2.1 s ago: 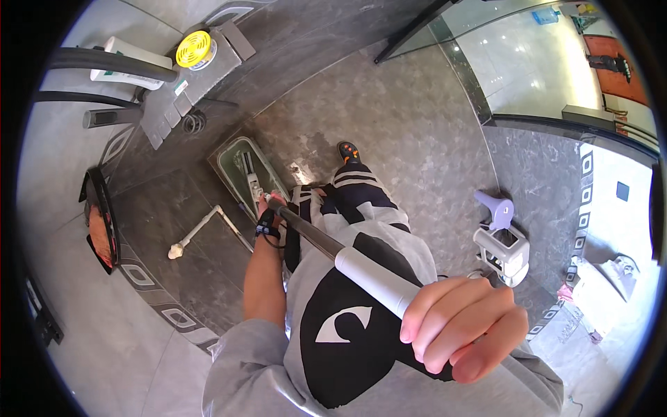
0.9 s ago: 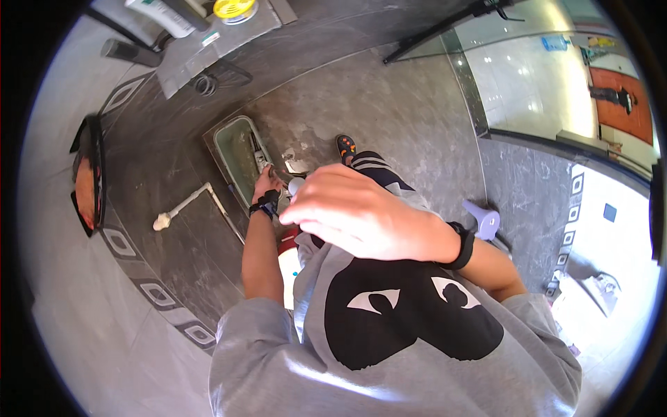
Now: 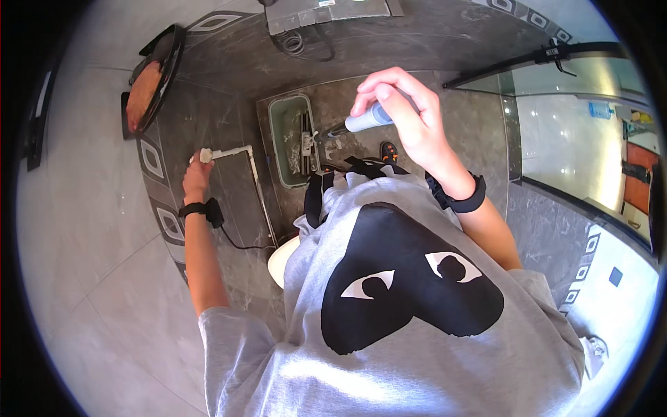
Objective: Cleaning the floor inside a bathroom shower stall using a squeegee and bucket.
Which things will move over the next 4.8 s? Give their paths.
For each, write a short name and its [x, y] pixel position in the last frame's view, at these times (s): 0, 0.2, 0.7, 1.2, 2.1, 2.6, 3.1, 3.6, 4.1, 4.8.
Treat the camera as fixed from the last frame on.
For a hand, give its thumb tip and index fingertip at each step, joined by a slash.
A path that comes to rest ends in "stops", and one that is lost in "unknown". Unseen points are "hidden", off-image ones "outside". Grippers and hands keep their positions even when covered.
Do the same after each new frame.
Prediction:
sponge mop with metal pole and grey grip: [336, 129] [340, 128] [363, 135] [372, 133] [376, 139] [382, 147] [397, 139] [388, 137] [381, 135] [322, 174]
left hand: [213, 163]/[198, 149] [208, 157]/[194, 152] [212, 152]/[200, 151] [207, 146]/[199, 158] [209, 153]/[205, 166] [218, 143]/[213, 157] [268, 183]/[265, 170] [395, 172]/[387, 158] [404, 163]/[389, 158] [373, 194]/[361, 187]
right hand: [379, 90]/[362, 93] [384, 95]/[368, 100] [481, 121]/[471, 134] [485, 124]/[477, 134] [474, 173]/[474, 167] [467, 186]/[470, 180] [428, 159]/[436, 163] [422, 194]/[422, 192] [425, 182]/[449, 182] [387, 222]/[397, 239]

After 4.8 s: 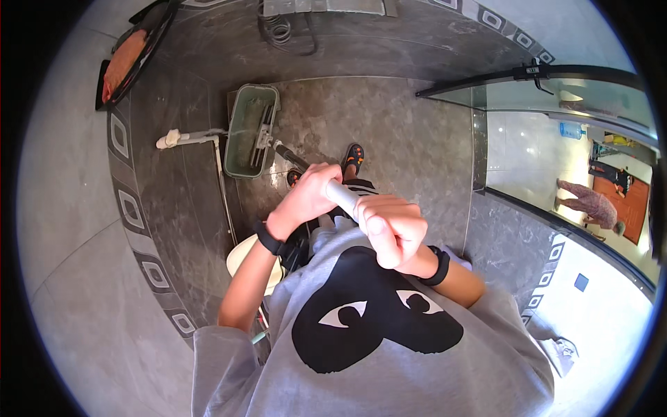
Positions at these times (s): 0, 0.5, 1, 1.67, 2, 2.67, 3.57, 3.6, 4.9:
sponge mop with metal pole and grey grip: [297, 162] [296, 166] [332, 159] [332, 153] [307, 162] [264, 184] [254, 194] [249, 191] hidden
left hand: [346, 189]/[333, 181] [340, 179]/[328, 172] [358, 175]/[343, 168] [359, 177]/[356, 148] [347, 175]/[341, 149] [324, 180]/[322, 171] [322, 186]/[314, 167] [322, 182]/[311, 161] [182, 141]/[178, 132]
right hand: [369, 209]/[376, 230] [371, 187]/[371, 212] [385, 189]/[394, 205] [384, 187]/[404, 202] [379, 183]/[392, 200] [375, 193]/[384, 215] [337, 229]/[355, 234] [335, 218]/[353, 228] unknown

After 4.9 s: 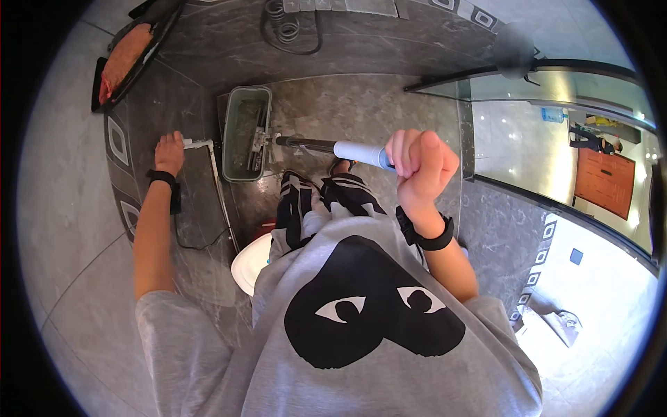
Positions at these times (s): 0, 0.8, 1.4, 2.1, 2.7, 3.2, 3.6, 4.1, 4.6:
sponge mop with metal pole and grey grip: hidden [358, 151] [372, 137] [338, 142] [284, 128] [355, 133] [417, 131] [452, 124] [404, 114]
left hand: [180, 146]/[175, 136] [238, 194]/[235, 185] [266, 226]/[268, 230] [297, 140]/[313, 143] [268, 126]/[270, 132] [292, 124]/[297, 130] [324, 117]/[333, 126] [362, 108]/[370, 116] [358, 108]/[359, 115]

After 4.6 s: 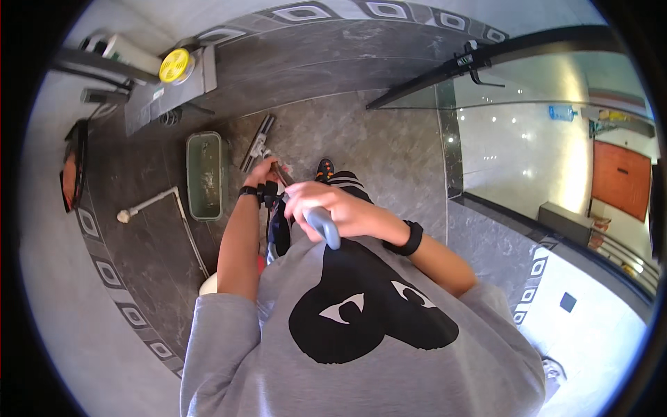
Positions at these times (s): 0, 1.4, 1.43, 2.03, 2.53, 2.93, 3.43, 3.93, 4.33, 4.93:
sponge mop with metal pole and grey grip: [281, 175] [277, 149] [281, 146] [284, 154] [280, 164] [269, 166] [285, 157] [297, 169] [354, 163] [337, 170]
left hand: [273, 156]/[275, 163] [238, 267]/[242, 268] [239, 270]/[243, 270] [239, 257]/[235, 256] [250, 253]/[249, 251] [250, 260]/[253, 261] [234, 238]/[239, 244] [275, 175]/[276, 174] [285, 162]/[281, 164] [288, 138]/[278, 143]
right hand: [306, 231]/[304, 221] [315, 197]/[314, 189] [314, 199]/[314, 190] [318, 207]/[321, 196] [318, 211]/[319, 201] [320, 210]/[320, 196] [371, 215]/[376, 173] [450, 221]/[448, 212] [472, 216]/[470, 225] [461, 242]/[474, 238]

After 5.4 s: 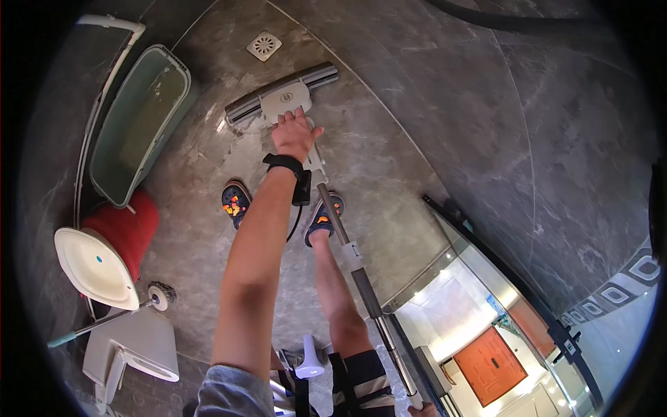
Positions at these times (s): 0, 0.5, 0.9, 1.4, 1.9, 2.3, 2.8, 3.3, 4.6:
sponge mop with metal pole and grey grip: [354, 263] [346, 263] [350, 263] [356, 256] [357, 243] [361, 259] [357, 290] [354, 306] [354, 275]
left hand: [322, 131]/[299, 115] [315, 136]/[296, 121] [326, 168]/[309, 149] [315, 144]/[299, 112] [295, 160]/[263, 145] [352, 225]/[352, 231] [349, 234]/[349, 235] [314, 220]/[288, 206] [295, 145]/[281, 126]
right hand: [409, 408]/[417, 404] [405, 404]/[414, 400] [403, 395]/[408, 398] [413, 386]/[419, 385] [410, 390]/[415, 392] [414, 401]/[423, 399] outside outside outside

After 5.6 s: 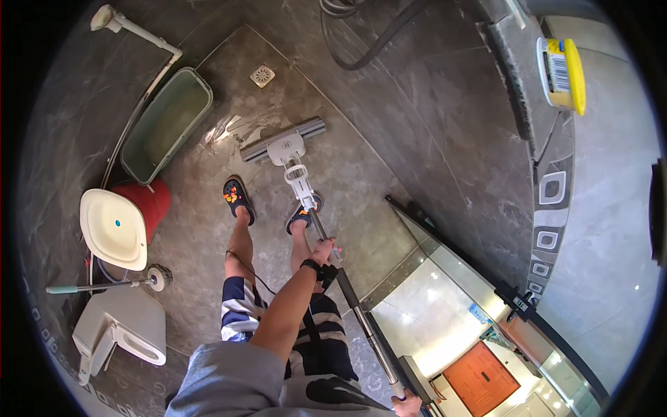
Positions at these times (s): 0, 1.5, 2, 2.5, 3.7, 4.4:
sponge mop with metal pole and grey grip: [340, 273] [417, 410] [400, 367] [296, 359] [79, 360] [293, 284]
left hand: [331, 234]/[329, 238] [170, 267]/[174, 266] [193, 307]/[197, 302] [167, 278]/[172, 272] [106, 44]/[115, 5] [94, 55]/[97, 41]
right hand: [394, 397]/[401, 398] [417, 415]/[436, 405] [422, 361]/[434, 356] [415, 358]/[431, 356] outside [459, 387]/[464, 383]

